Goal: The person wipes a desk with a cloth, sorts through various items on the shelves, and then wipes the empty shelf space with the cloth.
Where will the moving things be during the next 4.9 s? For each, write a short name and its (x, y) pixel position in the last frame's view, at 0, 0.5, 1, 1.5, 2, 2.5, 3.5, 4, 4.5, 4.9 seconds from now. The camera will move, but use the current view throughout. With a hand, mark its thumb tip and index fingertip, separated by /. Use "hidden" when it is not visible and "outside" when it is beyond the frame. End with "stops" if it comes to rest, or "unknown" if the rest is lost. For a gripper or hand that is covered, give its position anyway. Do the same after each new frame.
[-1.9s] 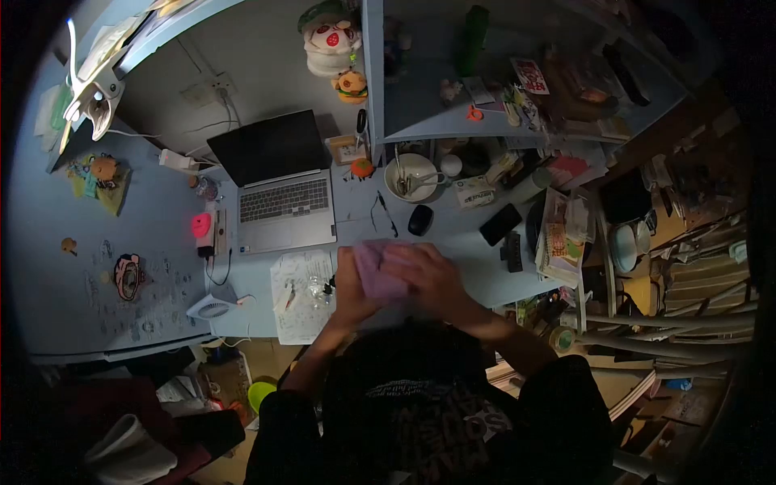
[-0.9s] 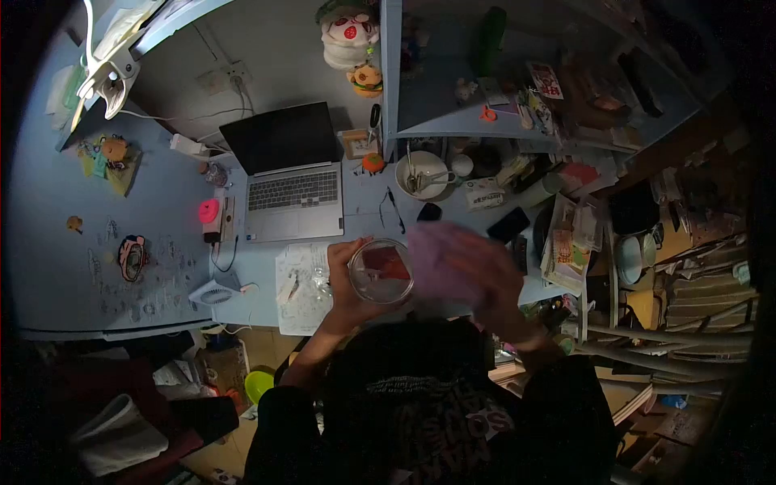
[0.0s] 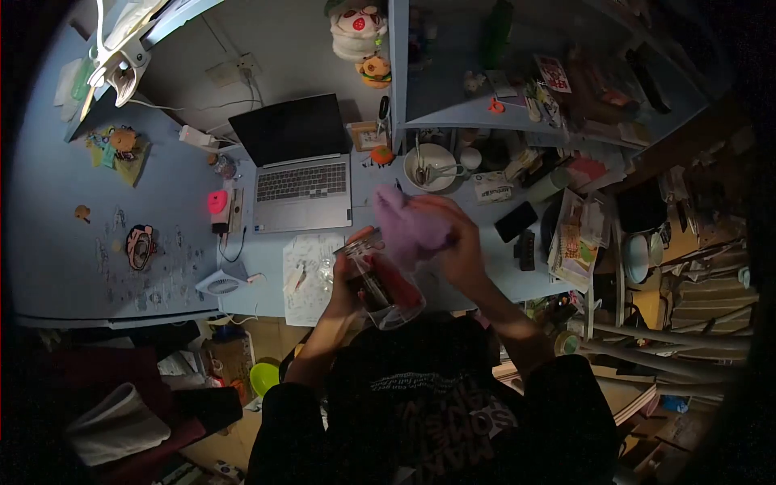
purple cloth: (410, 229) (422, 287) (469, 291) (472, 282) stops
clear plastic jar with red contents: (381, 280) (266, 280) (260, 262) (267, 261) stops
small orange toy: (496, 105) (496, 105) (496, 105) (496, 105) (496, 105) (472, 137) (310, 296) hidden hidden hidden
small white figurines: (474, 81) (474, 81) (474, 81) (474, 81) (474, 81) (474, 81) (474, 81) (474, 81) (472, 89) (471, 97)
left hand: (333, 250)/(369, 230) (256, 278)/(239, 272) (269, 258)/(243, 261) (276, 257)/(240, 258) (332, 258)/(315, 237) (388, 253)/(388, 242) (312, 292)/(308, 297) (314, 275)/(310, 272) (351, 252)/(349, 244) (358, 259)/(358, 249)
right hand: (429, 236)/(417, 203) (435, 288)/(421, 270) (473, 286)/(467, 286) (464, 296)/(477, 283) (504, 138)/(513, 125) (475, 148)/(484, 136) (445, 275)/(442, 260) (493, 154)/(497, 137) (462, 93)/(472, 70) (459, 89)/(463, 81)

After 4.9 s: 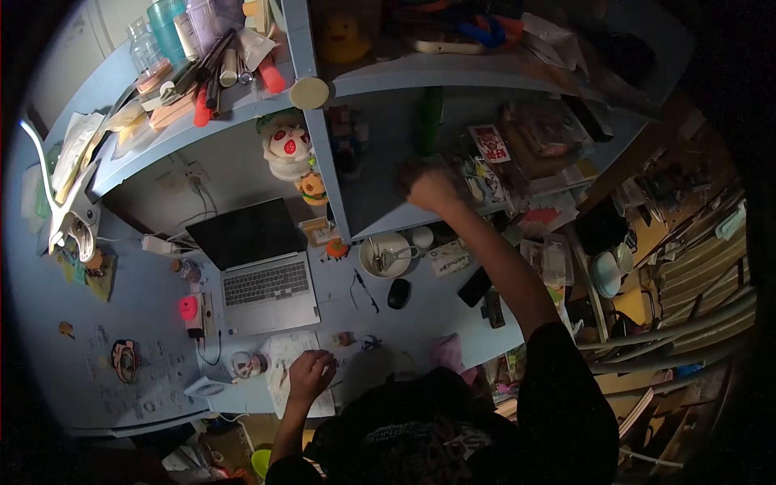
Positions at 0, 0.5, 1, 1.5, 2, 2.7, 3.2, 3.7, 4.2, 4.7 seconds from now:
small white figurines: (408, 204) (406, 226) (332, 355) (302, 404) (292, 376) hidden hidden hidden hidden hidden
small bottle with black cap: hidden hidden hidden hidden hidden hidden hidden (348, 165) (380, 209) hidden
left hand: (332, 364)/(330, 358) (339, 348)/(343, 342) (314, 379)/(323, 372) (294, 397)/(299, 392) (298, 378)/(294, 374) (296, 381)/(290, 374) (319, 371)/(321, 363) (361, 358)/(369, 349) (372, 302)/(373, 282) (362, 369)/(354, 351)
right hand: (399, 186)/(401, 175) (389, 223)/(397, 219) (315, 395)/(315, 389) (322, 396)/(313, 381) (399, 380)/(396, 370) (416, 359)/(414, 348) (384, 185)/(393, 165) (348, 183)/(353, 159) (381, 232)/(391, 198) (382, 370)/(380, 345)

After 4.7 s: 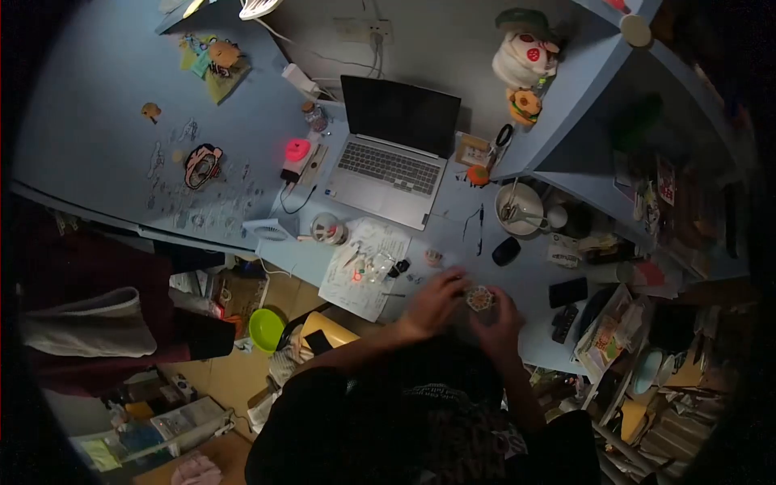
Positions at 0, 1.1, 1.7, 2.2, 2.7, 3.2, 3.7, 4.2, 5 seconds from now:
small jar with patterned round lid: (479, 299) (415, 296) stops
blue and red toy house: hidden hidden hidden (575, 91) (577, 95) (626, 157) (485, 313) (424, 269) (448, 231)
left hand: (458, 299)/(466, 277) (391, 258)/(389, 238) (429, 270)/(437, 250) (440, 286)/(452, 270) (442, 287)/(457, 272) (479, 282)/(497, 261) (487, 341)/(494, 290) (435, 285)/(427, 254) (451, 243)/(458, 219)
right hand: (472, 312)/(490, 287) (472, 293)/(476, 281) (563, 97)/(569, 62) (570, 103)/(578, 63) (569, 110)/(577, 75) (612, 170)/(645, 133) (478, 330)/(496, 290) (417, 284)/(425, 244) (438, 237)/(454, 217)

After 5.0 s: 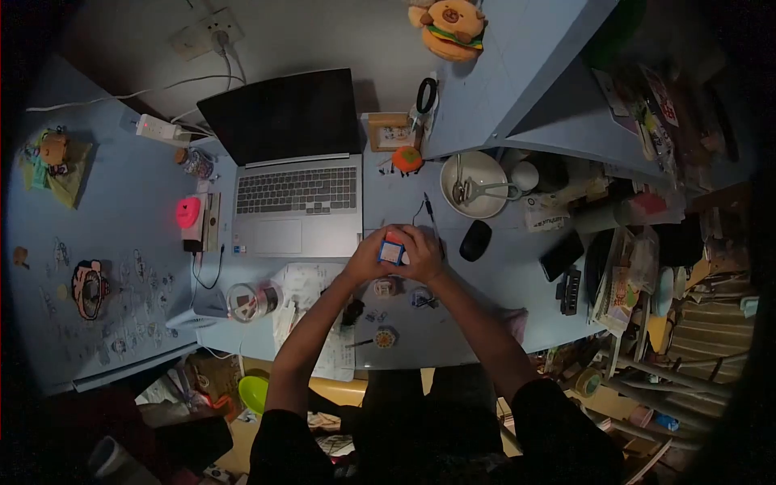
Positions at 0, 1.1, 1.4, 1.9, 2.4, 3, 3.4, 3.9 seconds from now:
blue and red toy house: (393, 251) (402, 248) (402, 248) (404, 246) stops
small pack of white tubes: hidden hidden hidden hidden hidden (654, 143) (668, 202) hidden
left hand: (403, 265)/(400, 230) (391, 272)/(391, 216) (390, 268)/(383, 213) (402, 254)/(393, 214) (424, 262)/(426, 225) (625, 271)/(654, 253) (542, 316)/(570, 305) (377, 372)/(391, 362)
right hand: (383, 264)/(394, 230) (432, 264)/(431, 246) (428, 262)/(427, 244) (426, 263)/(431, 239) (469, 267)/(474, 246) (648, 160)/(656, 156) (667, 221)/(673, 212) (434, 337)/(437, 329)

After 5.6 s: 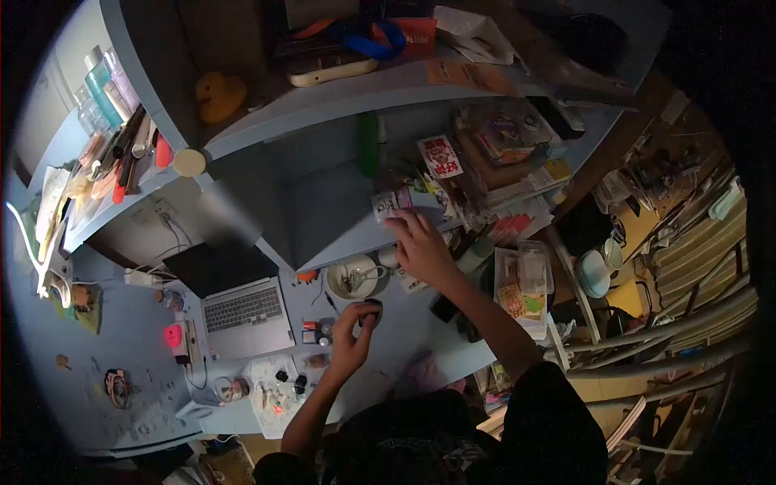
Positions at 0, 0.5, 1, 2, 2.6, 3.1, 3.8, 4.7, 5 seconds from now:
white printed packet: (386, 207) (384, 228) (381, 241) (367, 271) (348, 336) (320, 402) (260, 424) hidden hidden
pink packet: (404, 200) (399, 213) (388, 220) (374, 246) (361, 317) (316, 385) (249, 417) hidden hidden
left hand: (371, 317)/(376, 309) (373, 314)/(378, 309) (372, 263)/(384, 266) (354, 264)/(357, 287) (327, 335)/(346, 354) (308, 402)/(317, 408) (254, 423)/(259, 430) (273, 406)/(270, 397) (296, 413)/(298, 407)
right hand: (398, 248)/(390, 221) (405, 249)/(389, 232) (406, 254)/(391, 243) (402, 211)/(401, 201) (360, 316)/(357, 315) (319, 382)/(319, 378) (334, 398)/(335, 389) (364, 121)/(377, 102) (368, 137)/(371, 115)

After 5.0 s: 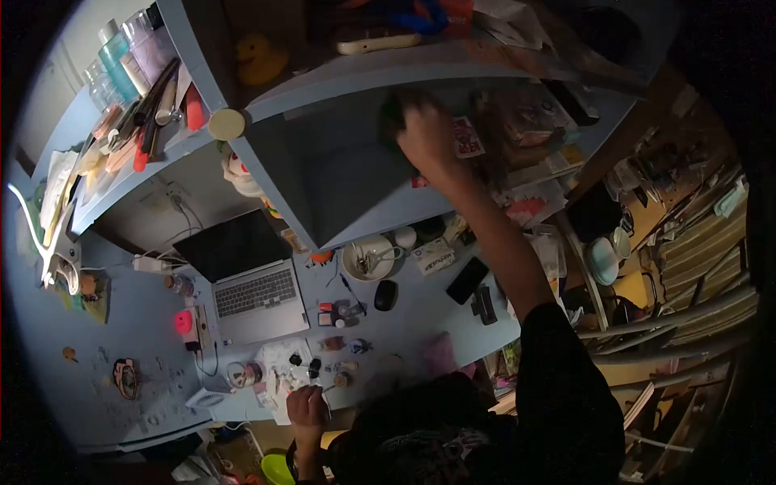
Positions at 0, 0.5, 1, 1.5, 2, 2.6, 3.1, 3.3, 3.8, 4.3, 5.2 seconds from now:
green bottle: (395, 126) (394, 390) (253, 424) (239, 409) stops
small blue and white bottle: hidden (384, 128) hidden hidden hidden hidden (424, 187) (417, 329) hidden hidden hidden
left hand: (316, 397)/(319, 390) (386, 403)/(374, 376) (251, 422)/(244, 425) (238, 406)/(230, 407) (241, 404)/(219, 406) (275, 431)/(290, 428) (246, 468)/(281, 457) outside (298, 410)/(316, 388) (331, 389)/(335, 375) (391, 363)/(401, 347)
right hand: (397, 114)/(400, 92) (392, 400)/(373, 380) (338, 414)/(317, 396) (362, 387)/(352, 373) (365, 364)/(359, 347) (398, 110)/(402, 91) (450, 171)/(452, 142) (443, 311)/(437, 289) (376, 366)/(373, 360) (389, 336)/(386, 318) (400, 192)/(407, 178)

